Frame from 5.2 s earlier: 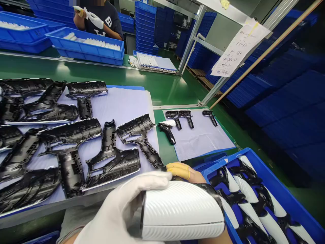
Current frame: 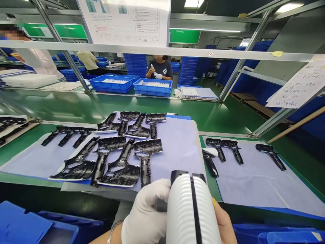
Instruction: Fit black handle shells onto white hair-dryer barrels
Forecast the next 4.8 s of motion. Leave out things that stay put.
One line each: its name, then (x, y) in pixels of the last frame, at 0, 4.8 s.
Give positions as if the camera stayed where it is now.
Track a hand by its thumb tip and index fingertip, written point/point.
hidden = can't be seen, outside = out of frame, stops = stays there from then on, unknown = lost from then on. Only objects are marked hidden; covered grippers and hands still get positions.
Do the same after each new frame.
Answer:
black and white dryer shell half: (206, 210) (217, 150)
right hand: (192, 217)/(190, 193) (224, 155)/(227, 154)

